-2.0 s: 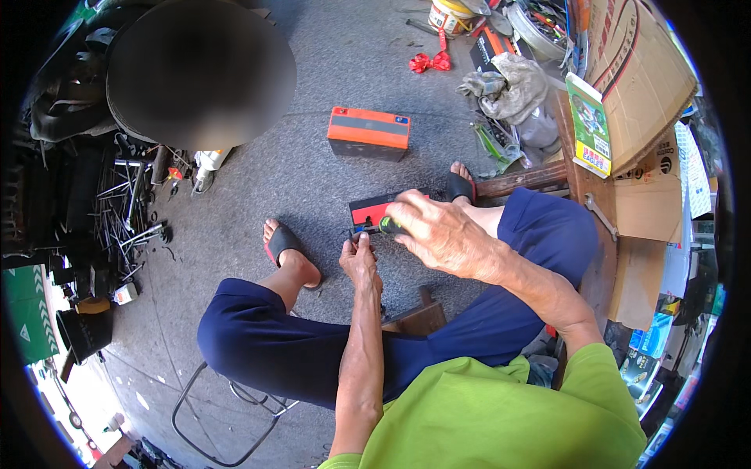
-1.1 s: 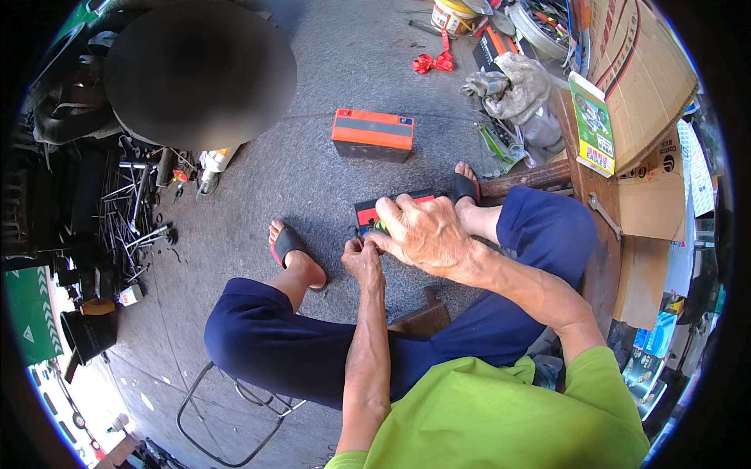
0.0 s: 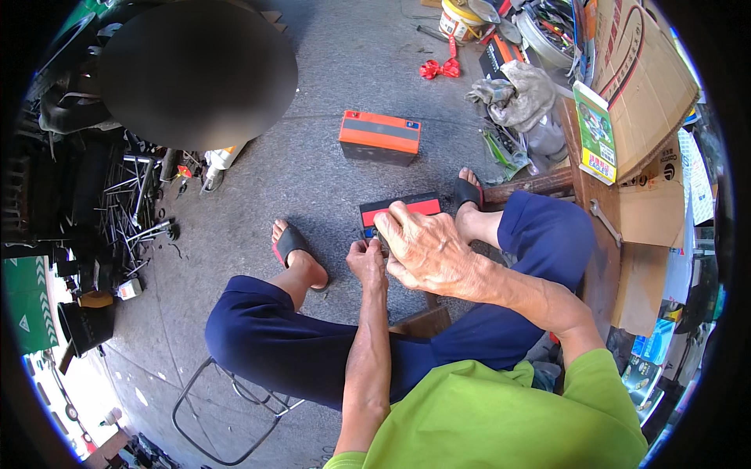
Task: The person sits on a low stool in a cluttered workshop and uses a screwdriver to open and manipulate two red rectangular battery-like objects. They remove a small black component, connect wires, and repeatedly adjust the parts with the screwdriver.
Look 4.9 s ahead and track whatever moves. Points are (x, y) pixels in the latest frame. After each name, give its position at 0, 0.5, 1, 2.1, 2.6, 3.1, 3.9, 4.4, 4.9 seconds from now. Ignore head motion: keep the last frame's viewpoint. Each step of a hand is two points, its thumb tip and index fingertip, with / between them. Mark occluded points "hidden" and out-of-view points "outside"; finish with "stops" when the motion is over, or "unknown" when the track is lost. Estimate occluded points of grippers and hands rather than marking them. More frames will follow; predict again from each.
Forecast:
right hand: (381, 252)/(391, 224) (393, 252)/(393, 233) (368, 249)/(368, 226) (384, 226)/(394, 208) (383, 241)/(383, 211) (376, 246)/(373, 211) (385, 238)/(378, 206) (375, 244)/(375, 205) (378, 243)/(374, 204)

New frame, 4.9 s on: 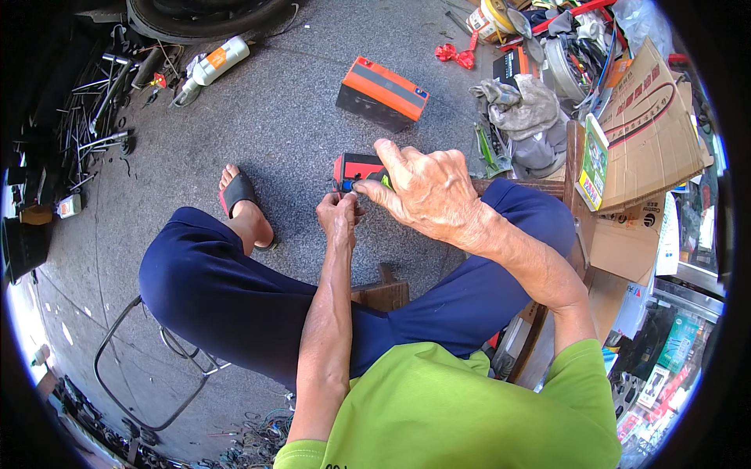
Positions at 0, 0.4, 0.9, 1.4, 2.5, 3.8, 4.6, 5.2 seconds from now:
green and black screwdriver: (380, 179) (378, 175) (378, 180) (377, 179) (377, 178) (442, 103) (196, 92) (206, 84)
red and black battery: (359, 168) (359, 168) (359, 168) (359, 168) (359, 168) (359, 168) (370, 179) (378, 195)
red jumper wire with terminal caps: (337, 188) (336, 186) (335, 187) (337, 188) hidden (327, 194) (211, 163) (213, 162)
orange jumper wire with black ends: hidden hidden hidden hidden hidden (356, 228) (356, 228) (369, 134)
right hand: (375, 193)/(384, 148) (374, 190)/(383, 146) (374, 194)/(381, 148) (371, 191)/(384, 154) (373, 189)/(384, 154) (419, 125)/(453, 89) (394, 204)/(396, 147) (361, 206)/(390, 222)

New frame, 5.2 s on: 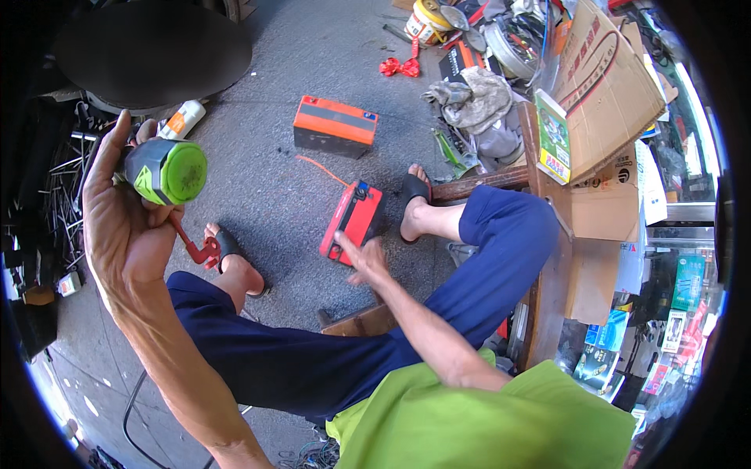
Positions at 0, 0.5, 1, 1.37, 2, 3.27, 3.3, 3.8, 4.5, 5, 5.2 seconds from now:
green and black screwdriver: (162, 171) (185, 153) (180, 156) (185, 153) (202, 162) (175, 156) (173, 158) (176, 128) (190, 126) (217, 112) (219, 96)
red and black battery: (353, 222) (354, 230) (355, 241) stops
orange battery with grey stripe: (336, 125) (336, 125) (336, 125) (336, 125) (331, 116) (311, 142) (311, 143) (315, 171) (337, 171) stops
red jumper wire with terminal caps: (184, 237) (200, 227) (194, 227) (197, 222) (208, 225) (173, 218) (170, 218) (172, 192) (188, 194) (207, 170) (209, 153)
orange jumper wire with black ends: (325, 170) (342, 169) (378, 178) (383, 180) (392, 193) stops
left hand: (117, 114)/(144, 123) (145, 112)/(159, 120) (131, 113)/(157, 118) (139, 108)/(161, 116) (150, 115)/(168, 111) (118, 128)/(131, 132) (116, 130)/(130, 134) (124, 106)/(139, 112) (148, 97)/(157, 112) (173, 76)/(185, 91) (178, 63)/(189, 77)
right hand: (337, 237)/(369, 246) (356, 237)/(335, 217) (354, 266)/(349, 226) (352, 265)/(353, 227) (358, 150)/(379, 130) (334, 146)/(318, 132) (332, 155)/(312, 142) (350, 185)/(321, 159) (366, 192)/(350, 148) (327, 206)/(323, 157) (325, 205)/(325, 159)

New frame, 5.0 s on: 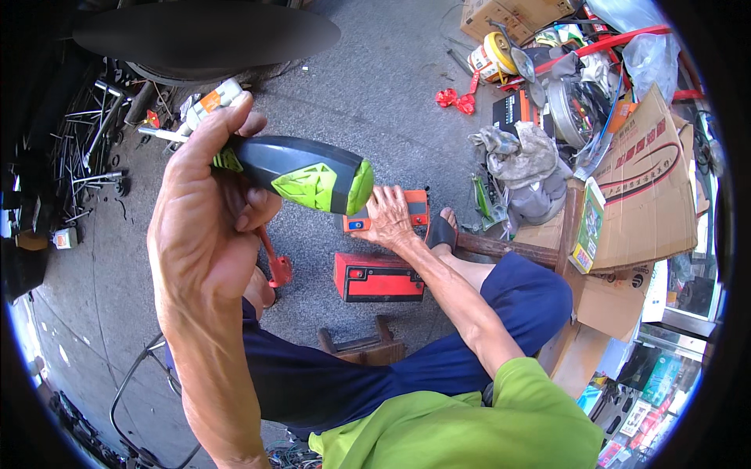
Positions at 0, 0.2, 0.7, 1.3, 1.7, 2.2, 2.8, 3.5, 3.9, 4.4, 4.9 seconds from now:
green and black screwdriver: (286, 169) (292, 146) (313, 150) (315, 162) (374, 164) (523, 174) (490, 193) (481, 191) (483, 192) hidden hidden
red jumper wire with terminal caps: (268, 246) (272, 226) (295, 221) (293, 234) (331, 229) (385, 243) (390, 228) (395, 227) (394, 227) (389, 212) (415, 229)
left hand: (230, 100)/(244, 125) (239, 82)/(252, 105) (268, 84)/(281, 101) (282, 95)/(289, 119) (352, 119)/(344, 144) (420, 209)/(408, 219) (405, 188)/(412, 213) (413, 188)/(418, 213) (414, 189)/(417, 212) (412, 175)/(410, 193) (439, 196)/(434, 209)
right hand: (356, 236)/(363, 187) (354, 235)/(366, 191) (395, 226)/(397, 178) (406, 221)/(407, 177) (443, 129)/(403, 155) (540, 170)/(536, 182) (493, 188)/(507, 199) (481, 188)/(499, 194) (486, 186)/(503, 193) (477, 210)/(493, 208) (460, 228)/(469, 215)

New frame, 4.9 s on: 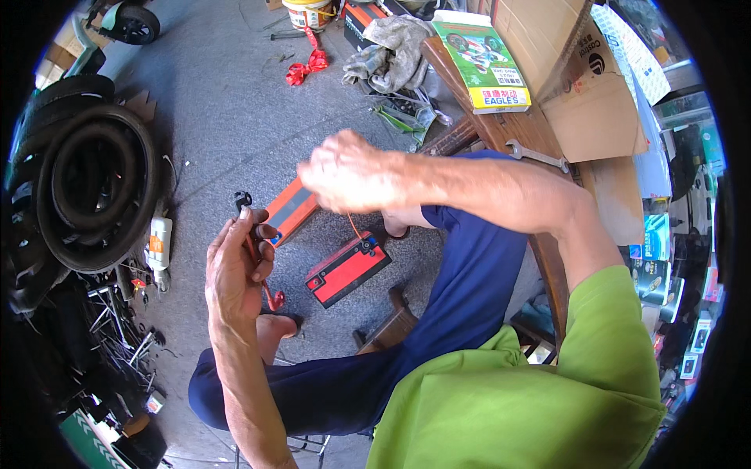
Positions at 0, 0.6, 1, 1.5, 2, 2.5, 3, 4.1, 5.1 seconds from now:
red jumper wire with terminal caps: (253, 251) (282, 212) (295, 240) (291, 252) (296, 219) (299, 220) (294, 204) (292, 210) (290, 212)
left hand: (245, 213)/(262, 219) (274, 192)/(279, 197) (289, 205)/(291, 208) (275, 204)/(270, 203) (276, 199)/(278, 199) (281, 197)/(270, 200) (325, 204)/(315, 200) (327, 216)/(328, 212) (328, 222)/(327, 220)
right hand: (323, 197)/(323, 179) (302, 165)/(304, 138) (309, 180)/(308, 162) (302, 200)/(298, 194) (315, 190)/(307, 173) (306, 192)/(301, 160) (293, 185)/(295, 151) (300, 178)/(291, 146) (310, 180)/(299, 153)

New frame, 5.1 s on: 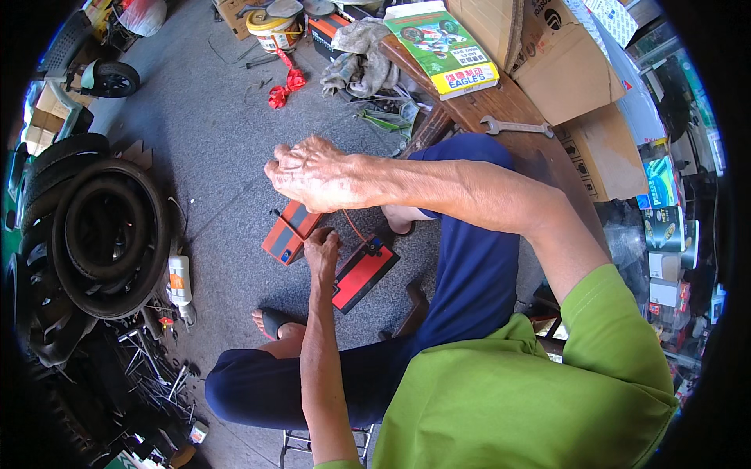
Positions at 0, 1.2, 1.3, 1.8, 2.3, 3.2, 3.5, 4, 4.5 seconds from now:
left hand: (333, 231)/(333, 229) (333, 218)/(324, 207) (334, 216)/(323, 205) (332, 211)/(324, 205) (327, 205)/(320, 200) (331, 229)/(333, 229) (402, 271)/(393, 265) (383, 253)/(376, 248) (321, 205)/(309, 205)

